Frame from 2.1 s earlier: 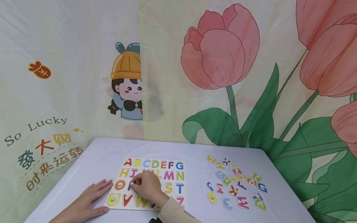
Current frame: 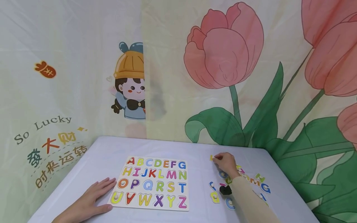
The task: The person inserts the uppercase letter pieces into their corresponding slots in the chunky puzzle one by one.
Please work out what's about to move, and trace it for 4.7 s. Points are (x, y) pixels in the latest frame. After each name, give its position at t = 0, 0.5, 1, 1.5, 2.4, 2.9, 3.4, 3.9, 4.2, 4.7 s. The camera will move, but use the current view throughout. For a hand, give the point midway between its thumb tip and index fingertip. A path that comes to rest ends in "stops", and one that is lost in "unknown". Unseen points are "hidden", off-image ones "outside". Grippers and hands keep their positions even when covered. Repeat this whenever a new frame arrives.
yellow letter W piece: (213, 159) (208, 159) (181, 174) (154, 193) (142, 199) stops
right hand: (213, 160) (208, 159) (179, 173) (153, 194) (140, 200) (140, 200) (141, 198) (189, 189) (210, 191) (214, 196)

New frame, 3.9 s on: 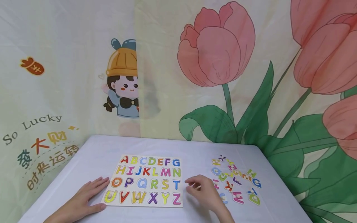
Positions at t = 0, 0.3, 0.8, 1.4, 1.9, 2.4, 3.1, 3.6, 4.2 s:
yellow letter B piece: (208, 193) (208, 193) (208, 193) (205, 193) (203, 192) (203, 193) (204, 193) (196, 187) (164, 168)
right hand: (183, 187) (204, 188) (207, 193) (204, 194) (202, 193) (202, 194) (202, 194) (195, 188) (162, 169)

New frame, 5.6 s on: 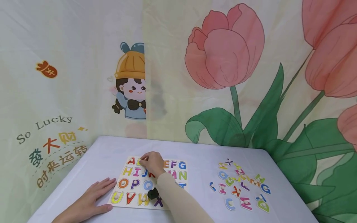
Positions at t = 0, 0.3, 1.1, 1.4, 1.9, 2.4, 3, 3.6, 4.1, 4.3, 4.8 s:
light blue letter Q piece: (223, 175) (223, 175) (223, 175) (223, 175) (224, 174) (216, 173) (185, 175) (150, 185) stops
right hand: (138, 161) (138, 162) (189, 167) (216, 172) (222, 176) (215, 173) (182, 176) (149, 186) (145, 185) stops

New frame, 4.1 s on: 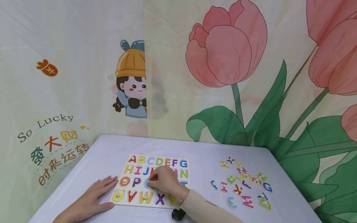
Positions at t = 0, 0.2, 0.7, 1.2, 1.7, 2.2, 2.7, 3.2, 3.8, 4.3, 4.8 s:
blue letter J piece: (214, 185) (214, 185) (214, 185) (214, 185) (214, 185) (214, 185) (214, 184) (209, 182) stops
right hand: (145, 184) (145, 184) (145, 184) (147, 183) (190, 174) (213, 182) (212, 185) (208, 182) stops

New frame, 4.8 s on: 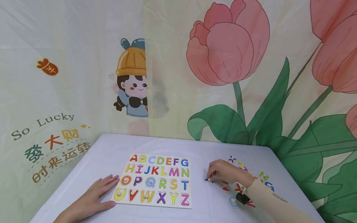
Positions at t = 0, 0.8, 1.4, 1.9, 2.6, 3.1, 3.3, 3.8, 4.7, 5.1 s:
blue letter J piece: (209, 180) (183, 174) (155, 170) (147, 171) stops
right hand: (208, 181) (181, 175) (154, 169) (145, 169) (145, 171) (144, 171) (145, 170) (180, 171) (225, 188) (224, 187)

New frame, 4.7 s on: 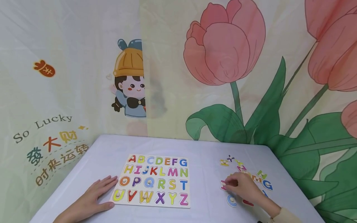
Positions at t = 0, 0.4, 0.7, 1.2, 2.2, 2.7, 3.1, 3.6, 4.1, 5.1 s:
pink letter I piece: (224, 185) (224, 184) (212, 181) (165, 172) (137, 170) stops
right hand: (223, 187) (223, 187) (210, 181) (163, 173) (134, 171) (135, 170) (135, 170) (166, 162) (215, 157) (224, 164)

